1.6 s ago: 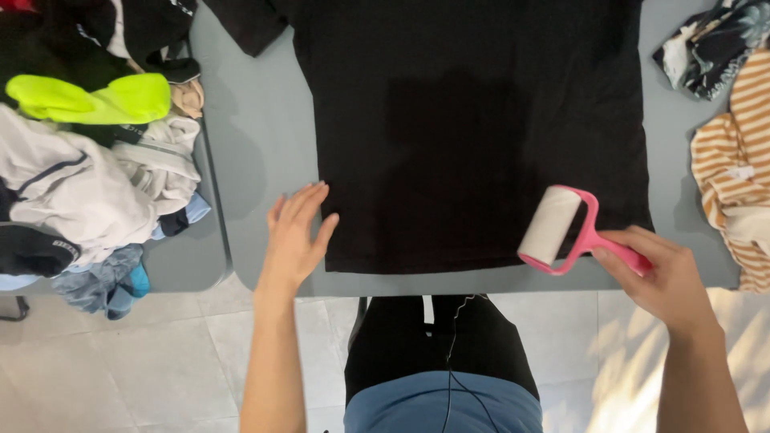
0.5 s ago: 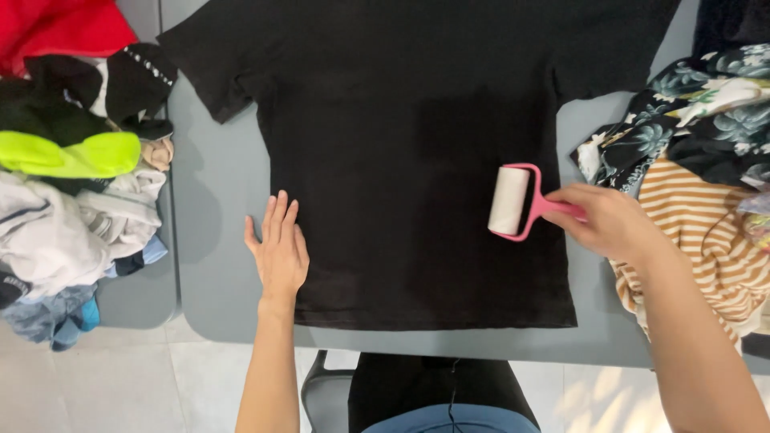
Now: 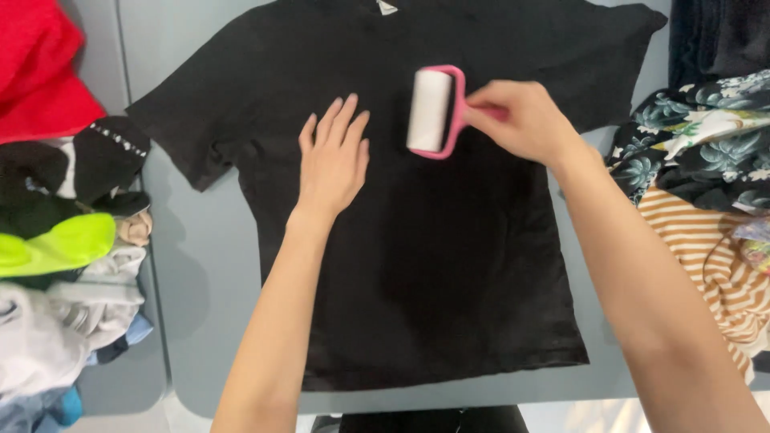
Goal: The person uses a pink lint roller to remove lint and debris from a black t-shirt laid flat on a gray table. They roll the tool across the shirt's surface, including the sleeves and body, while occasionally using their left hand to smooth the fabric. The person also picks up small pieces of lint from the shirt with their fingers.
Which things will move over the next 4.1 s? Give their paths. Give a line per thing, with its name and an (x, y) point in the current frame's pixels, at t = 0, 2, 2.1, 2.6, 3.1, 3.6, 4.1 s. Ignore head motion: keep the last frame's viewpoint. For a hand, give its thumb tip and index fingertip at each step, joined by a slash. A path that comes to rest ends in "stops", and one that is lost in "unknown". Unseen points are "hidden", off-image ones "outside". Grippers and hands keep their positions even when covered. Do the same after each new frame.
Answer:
pink lint roller: (443, 113) outside outside (432, 14) (437, 21) (416, 4) (481, 2)
left hand: (359, 143)/(363, 115) (376, 105)/(327, 65) (379, 104)/(329, 63) (385, 109)/(333, 62) (405, 61)/(382, 10) (414, 69)/(366, 5) (414, 65)/(354, 3)
right hand: (464, 115)/(466, 111) outside outside/(511, 4) (451, 14)/(452, 26) (456, 27)/(451, 35) (439, 9)/(429, 5) outside

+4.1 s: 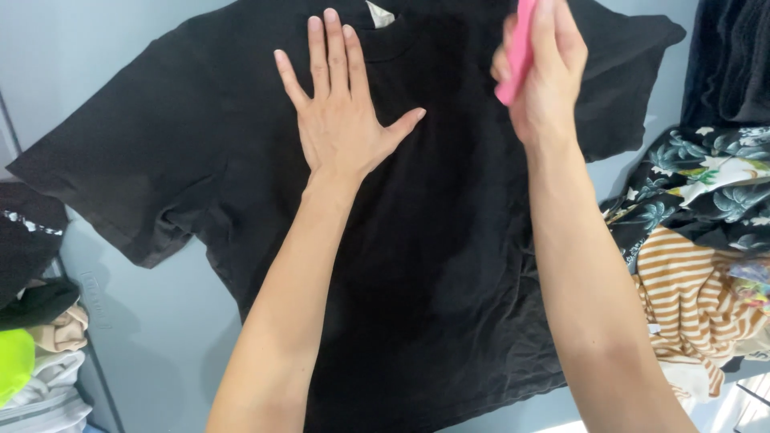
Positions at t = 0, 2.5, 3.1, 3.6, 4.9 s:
pink lint roller: (520, 42) (600, 262) (617, 339) (599, 375) (583, 401)
black t-shirt: (385, 216) (385, 216) (399, 241) (403, 269) (422, 326)
left hand: (425, 105)/(347, 23) outside outside outside (365, 421)/(340, 405)
right hand: (535, 4)/(513, 21) (590, 289)/(591, 288) (600, 359)/(611, 361) (585, 404)/(603, 408) (610, 423)/(606, 408)

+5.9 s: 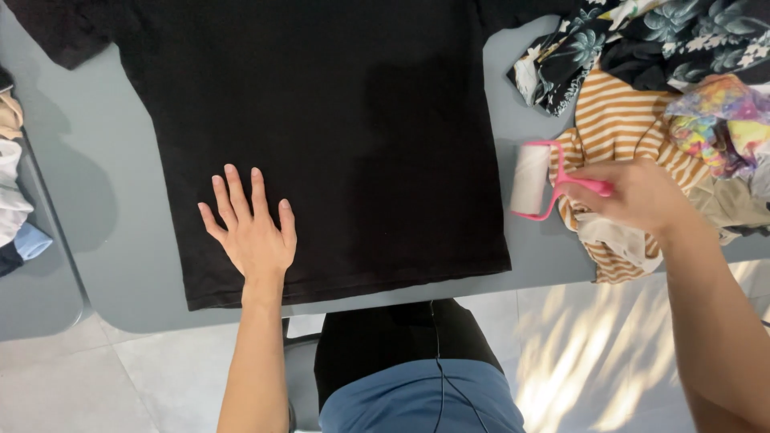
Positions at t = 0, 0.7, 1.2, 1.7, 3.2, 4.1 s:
pink lint roller: (544, 182) (388, 120) (497, 130) (445, 217) (461, 226) (497, 231)
left hand: (284, 199)/(257, 167) (283, 198)/(256, 167) (281, 197)/(255, 166) (279, 197)/(252, 166) (288, 335)/(285, 359) (303, 315)/(301, 277)
right hand: (565, 188)/(558, 175) (404, 122)/(413, 120) (519, 149)/(518, 140) (462, 225)/(472, 216) (481, 241)/(480, 237) (516, 244)/(520, 237)

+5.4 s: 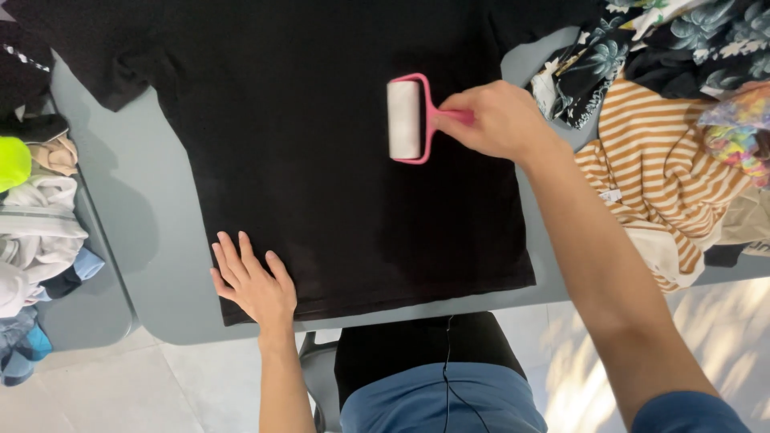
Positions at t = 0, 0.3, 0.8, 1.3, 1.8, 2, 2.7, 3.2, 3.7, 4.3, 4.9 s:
pink lint roller: (416, 119) (511, 114) (453, 87) (578, 72) (526, 206) (526, 207) (525, 208) (530, 208) (536, 208) (518, 277) (565, 260)
left hand: (268, 251)/(243, 234) (265, 253)/(241, 233) (264, 252)/(241, 232) (268, 233)/(256, 217) (448, 117)/(438, 107) (447, 110)/(440, 113) (440, 102)/(434, 111) (330, 228)/(325, 234) (255, 384)/(251, 368) (260, 352)/(260, 351) (230, 299)/(208, 298)
right hand: (437, 123)/(445, 119) (531, 113)/(545, 118) (475, 83)/(486, 83) (607, 92)/(599, 122) (529, 218)/(510, 200) (534, 208)/(514, 226) (532, 207)/(515, 225) (530, 216)/(512, 217) (553, 227)/(534, 238) (542, 290)/(538, 283) (597, 279)/(590, 269)

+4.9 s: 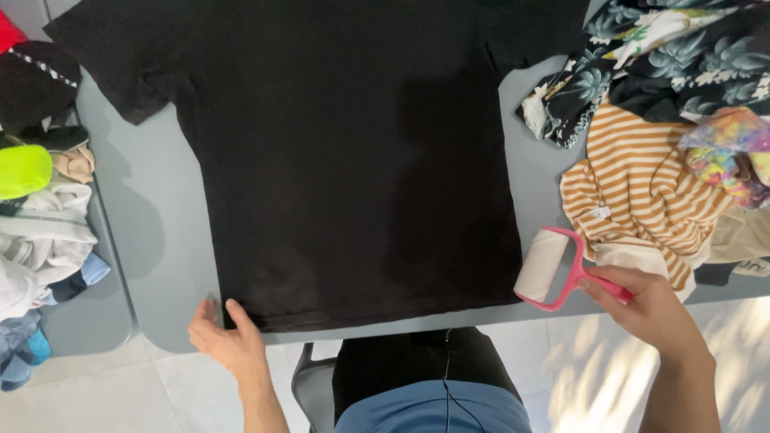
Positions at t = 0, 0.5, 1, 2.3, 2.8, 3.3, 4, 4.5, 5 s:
pink lint roller: (556, 269) (508, 153) (554, 54) outside outside outside (555, 25) outside (583, 25)
black t-shirt: (349, 132) (335, 170) (328, 159) stops
left hand: (230, 304)/(208, 302) (200, 323)/(187, 325) (357, 23)/(375, 5) (349, 2)/outside outside outside outside (450, 28)/(445, 11) (446, 5)/(442, 13)
right hand: (586, 287)/(580, 279) (529, 181)/(539, 171) (543, 85)/(567, 94) outside outside (590, 7)/outside (576, 20)/(590, 22) (570, 2)/(542, 30) (576, 45)/(555, 36)

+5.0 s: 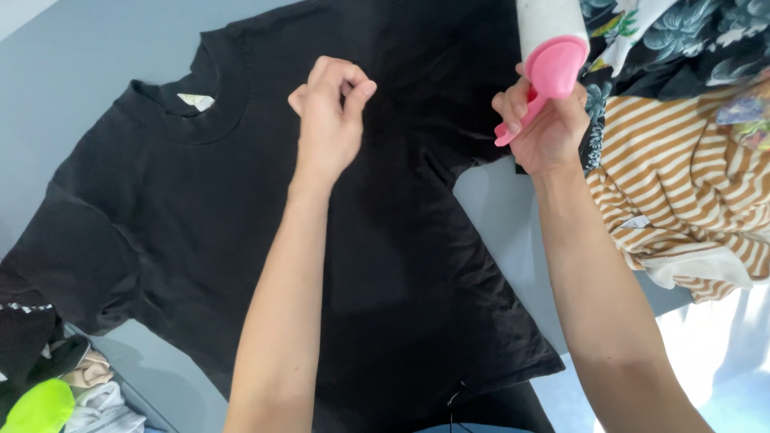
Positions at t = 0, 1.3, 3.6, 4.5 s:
pink lint roller: (550, 51) (471, 45) (517, 61) (439, 72)
left hand: (372, 84)/(371, 95) (369, 97)/(382, 95) outside (456, 214)/(453, 177)
right hand: (549, 77)/(517, 73) (510, 49)/(497, 71) (540, 89)/(541, 110) (459, 94)/(466, 121)

